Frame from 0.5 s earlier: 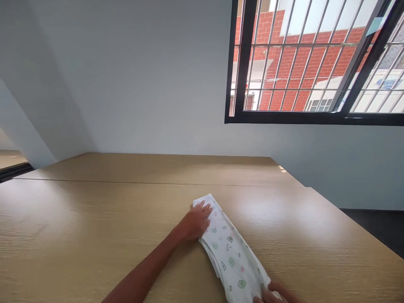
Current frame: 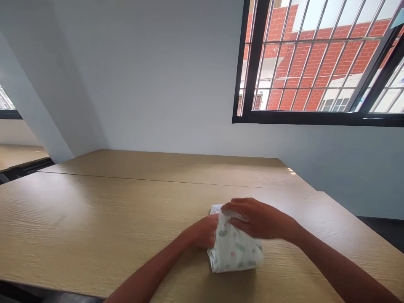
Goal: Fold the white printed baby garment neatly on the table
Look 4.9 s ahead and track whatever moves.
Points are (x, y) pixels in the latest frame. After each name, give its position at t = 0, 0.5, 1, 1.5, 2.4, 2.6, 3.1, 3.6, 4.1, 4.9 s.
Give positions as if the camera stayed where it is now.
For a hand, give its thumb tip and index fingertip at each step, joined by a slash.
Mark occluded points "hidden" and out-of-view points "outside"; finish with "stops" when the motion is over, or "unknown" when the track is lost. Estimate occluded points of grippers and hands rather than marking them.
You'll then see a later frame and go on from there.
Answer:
white printed baby pants: (235, 247) (225, 230) (225, 213) (237, 205) (237, 226) (242, 226) (246, 227) (247, 225) (243, 230) (242, 230)
left hand: (225, 239)/(232, 235) (210, 216)/(214, 218) (233, 243)/(240, 234) (231, 224)/(236, 208) (226, 255)/(228, 215) (229, 273)/(238, 228) (236, 247)/(241, 247) (231, 234)/(239, 242) (231, 269)/(238, 239) (233, 225)/(231, 222)
right hand: (233, 221)/(222, 216) (219, 203)/(216, 204) (227, 195)/(229, 195) (215, 214)/(213, 199) (252, 248)/(246, 218) (261, 228)/(252, 210) (253, 251)/(242, 240) (257, 280)/(238, 239) (258, 242)/(244, 233) (253, 223)/(252, 229)

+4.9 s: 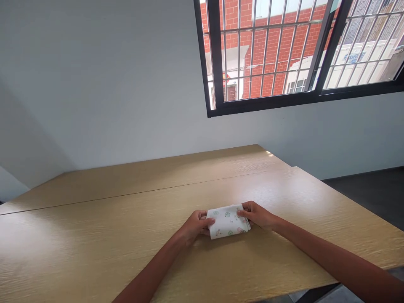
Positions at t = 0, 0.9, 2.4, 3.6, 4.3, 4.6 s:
white printed baby pants: (228, 221) (228, 228) (227, 250) (225, 260) (221, 263) (224, 264)
left hand: (218, 220)/(217, 217) (231, 242)/(227, 209) (222, 241)/(221, 231) (252, 252)/(239, 247) (249, 257)/(240, 249) (249, 260)/(241, 254)
right hand: (236, 213)/(237, 218) (225, 242)/(218, 213) (238, 232)/(234, 231) (239, 239)/(241, 241) unknown

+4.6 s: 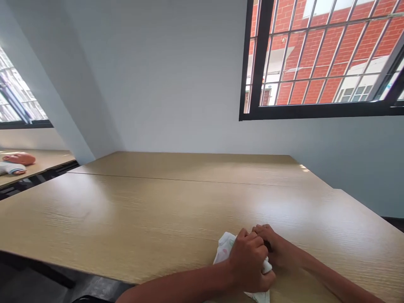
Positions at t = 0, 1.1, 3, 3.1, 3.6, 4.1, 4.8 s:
white printed baby pants: (242, 267) (241, 220) (248, 240) (247, 237) (227, 231) (228, 230) (235, 228)
left hand: (270, 273)/(262, 264) (240, 193)/(233, 193) unknown
right hand: (265, 252)/(258, 249) (249, 191)/(257, 193) (277, 188)/(274, 193) (272, 181)/(269, 185) (220, 178)/(220, 179) (217, 184)/(217, 181) (229, 183)/(230, 183)

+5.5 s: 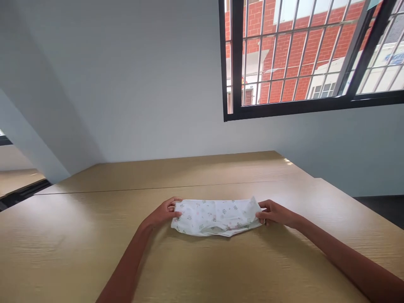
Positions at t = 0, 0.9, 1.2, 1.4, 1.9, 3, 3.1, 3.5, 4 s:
white printed baby pants: (218, 217) (222, 224) (222, 224) (219, 222) (222, 225) (221, 224) (221, 224) (223, 222) (227, 219)
left hand: (183, 215)/(184, 202) (179, 232)/(186, 220) (193, 235)/(197, 216) (222, 258)/(224, 219) (218, 237)/(224, 223) (183, 212)/(184, 211) (184, 213)/(184, 213) (187, 216)/(186, 207) (190, 212)/(176, 219)
right hand: (256, 217)/(253, 219) (259, 217)/(275, 217) (253, 215)/(252, 209) (226, 222)/(222, 208) (224, 226)/(219, 209) (254, 238)/(247, 213) (254, 237)/(247, 213) (254, 233)/(248, 210) (259, 222)/(256, 205)

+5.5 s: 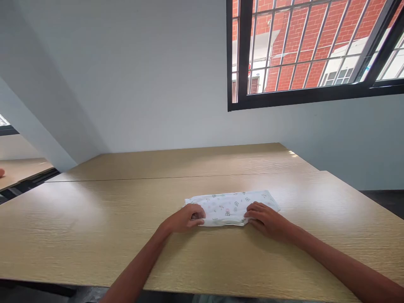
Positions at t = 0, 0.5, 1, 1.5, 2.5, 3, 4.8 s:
white printed baby pants: (230, 209) (231, 210) (231, 208) (233, 212) (229, 214) (234, 216) (211, 229)
left hand: (203, 222)/(203, 222) (213, 235)/(208, 228) (219, 227)/(216, 229) (204, 213)/(209, 212) (190, 209)/(183, 212) (198, 198)/(192, 214) (195, 206)/(194, 202)
right hand: (251, 221)/(245, 221) (253, 217)/(253, 220) (234, 246)/(226, 237) (230, 248)/(224, 247) (232, 252)/(228, 256) (213, 214)/(208, 211) unknown

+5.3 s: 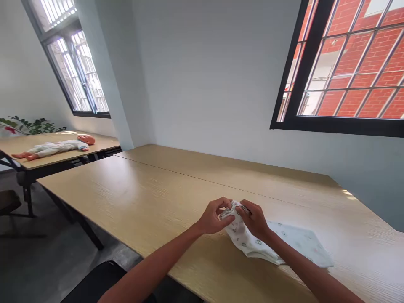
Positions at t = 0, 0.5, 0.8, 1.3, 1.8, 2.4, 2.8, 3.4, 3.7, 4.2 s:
white printed baby pants: (271, 242) (276, 241) (276, 239) (273, 237) (277, 220) (265, 157) (287, 197) (285, 270) (272, 264) (271, 256)
left hand: (237, 219)/(232, 211) (240, 218)/(232, 209) (235, 216)/(233, 200) (238, 212)/(240, 205) (272, 179)/(264, 180) (272, 115)/(273, 107) (277, 221)/(277, 220) outside (262, 222)/(260, 219) (262, 223)/(261, 218)
right hand: (238, 207)/(242, 215) (238, 209)/(237, 215) (236, 209)/(241, 209) (247, 205)/(245, 202) (280, 172)/(283, 173) (288, 110)/(294, 111) (323, 232)/(320, 232) outside (279, 221)/(279, 229) (278, 221)/(277, 225)

